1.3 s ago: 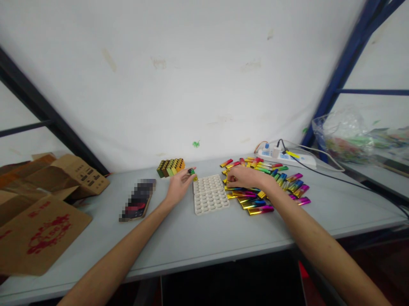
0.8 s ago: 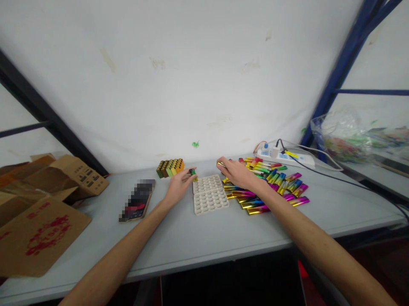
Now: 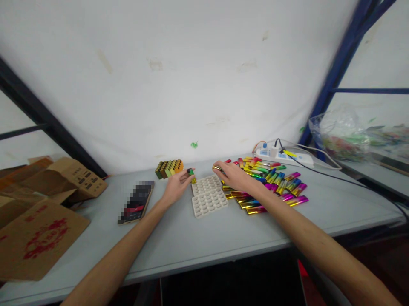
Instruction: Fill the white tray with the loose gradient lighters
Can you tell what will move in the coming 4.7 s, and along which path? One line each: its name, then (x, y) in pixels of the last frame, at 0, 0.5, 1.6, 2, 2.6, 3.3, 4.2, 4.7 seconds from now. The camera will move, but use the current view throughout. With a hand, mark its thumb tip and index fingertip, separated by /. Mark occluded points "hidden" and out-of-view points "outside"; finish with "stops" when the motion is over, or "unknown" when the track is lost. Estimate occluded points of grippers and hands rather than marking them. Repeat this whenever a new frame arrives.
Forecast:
blue-gold gradient lighter: (218, 169) (218, 170) (218, 170) (217, 170) (202, 177) (202, 185) (188, 182) (188, 178)
left hand: (196, 176)/(195, 170) (196, 177)/(196, 173) (198, 178)/(194, 171) (196, 177)/(191, 165) (201, 177)/(204, 174) (203, 177)/(206, 187) (192, 175)/(191, 187) (190, 170)/(191, 177)
right hand: (215, 171)/(214, 170) (214, 171)/(214, 171) (214, 172)/(215, 171) (215, 172)/(212, 169) (205, 181)/(205, 178) (203, 183)/(205, 179) (212, 171)/(211, 169) (218, 170)/(216, 170)

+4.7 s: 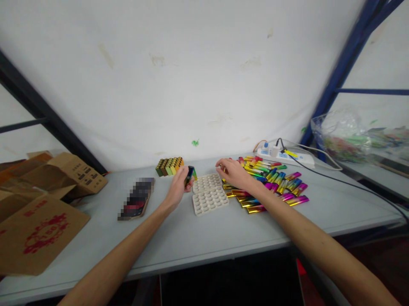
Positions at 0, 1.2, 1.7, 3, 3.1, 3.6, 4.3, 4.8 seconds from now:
green-gold gradient lighter: hidden hidden (225, 164) (194, 177) (193, 180) (190, 181) (184, 173) (188, 176)
left hand: (191, 168)/(191, 175) (195, 175)/(194, 170) (194, 175)/(194, 171) (202, 176)/(199, 178) (203, 178)/(199, 182) (198, 179)/(194, 185) (191, 171)/(190, 168) (197, 175)/(194, 172)

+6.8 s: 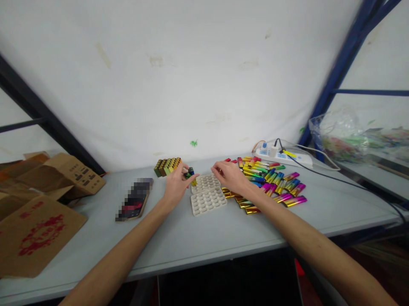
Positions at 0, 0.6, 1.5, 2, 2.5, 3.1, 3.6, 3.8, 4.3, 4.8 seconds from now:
brown-gold gradient lighter: hidden (224, 176) (222, 160) (202, 172) (194, 178) (185, 182) (184, 181) (184, 180) (185, 174) (187, 176)
left hand: (199, 174)/(189, 171) (201, 178)/(193, 170) (189, 171)/(188, 165) (203, 178)/(201, 171) (195, 170)/(196, 171) (190, 170)/(189, 187) (189, 174)/(186, 186) (189, 170)/(188, 185) (192, 171)/(192, 171) (194, 175)/(195, 171)
right hand: (213, 169)/(214, 173) (223, 178)/(222, 177) (218, 163)/(219, 161) (210, 167)/(209, 165) (200, 187)/(201, 184) (209, 177)/(208, 179) (210, 177)/(209, 178) (210, 176)/(209, 178) (213, 173)/(213, 175) (214, 173)/(214, 175)

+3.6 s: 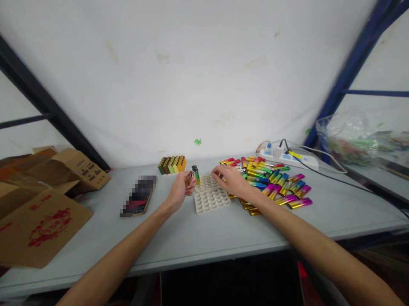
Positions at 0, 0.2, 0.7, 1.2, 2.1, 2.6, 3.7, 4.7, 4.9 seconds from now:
brown-gold gradient lighter: (189, 179) (188, 178) (189, 172) (191, 174) (196, 183) (198, 180) (198, 181) hidden hidden
dark gold gradient lighter: hidden hidden hidden hidden hidden hidden (233, 171) (212, 174) (209, 177)
left hand: (194, 172)/(190, 184) (193, 168)/(192, 184) (197, 169)/(197, 170) (199, 173)/(199, 169) (196, 178)/(199, 174) (198, 179)/(198, 177) (197, 176)/(200, 172) (202, 177)/(205, 175) (207, 179)/(208, 180)
right hand: (214, 175)/(213, 177) (214, 175)/(213, 177) (218, 172)/(217, 174) (218, 172)/(218, 174) (219, 171)/(218, 174) (219, 172)/(218, 174) (231, 173)/(229, 169) (214, 176)/(213, 165) (209, 181)/(211, 169)

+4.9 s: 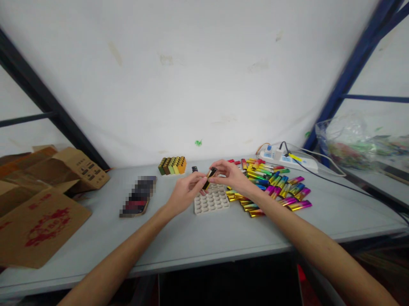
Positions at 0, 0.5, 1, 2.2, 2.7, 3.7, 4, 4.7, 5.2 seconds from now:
dark gold gradient lighter: (209, 178) (202, 186) (195, 184) stops
green-gold gradient lighter: hidden hidden hidden hidden hidden hidden (231, 182) (229, 180) (223, 163)
left hand: (207, 180)/(209, 181) (203, 172)/(206, 189) (200, 172)/(197, 190) (203, 178)/(200, 179) (200, 184)/(200, 181) (197, 181)/(201, 176) (199, 181)/(203, 174) (196, 175)/(200, 171) (198, 177)/(202, 175)
right hand: (210, 182)/(211, 170) (203, 186)/(205, 178) (213, 170)/(214, 174) (218, 171)/(218, 172) (219, 171)/(219, 172) (228, 171)/(225, 170) (234, 178)/(230, 179) (233, 182)/(230, 181) (222, 163)/(220, 150)

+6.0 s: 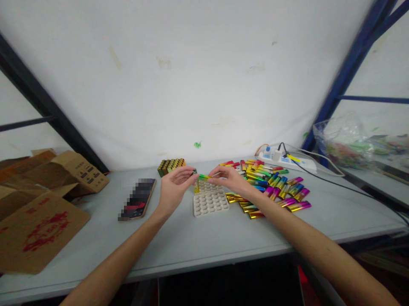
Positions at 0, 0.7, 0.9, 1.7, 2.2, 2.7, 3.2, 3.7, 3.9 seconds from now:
green-gold gradient lighter: (203, 178) (194, 185) (192, 183) (189, 185) (192, 178) (194, 185) (196, 191) stops
left hand: (200, 176)/(194, 170) (198, 174)/(198, 172) (193, 170)/(200, 178) (194, 175)/(191, 190) (197, 174)/(197, 177) (197, 182)/(194, 176) (200, 192)/(199, 187) stops
right hand: (208, 182)/(210, 179) (215, 173)/(215, 176) (215, 174)/(215, 177) (215, 174)/(215, 177) (214, 176)/(215, 179) (214, 179)/(214, 181) (212, 218)/(206, 197) (211, 216)/(207, 196) (210, 215)/(208, 196)

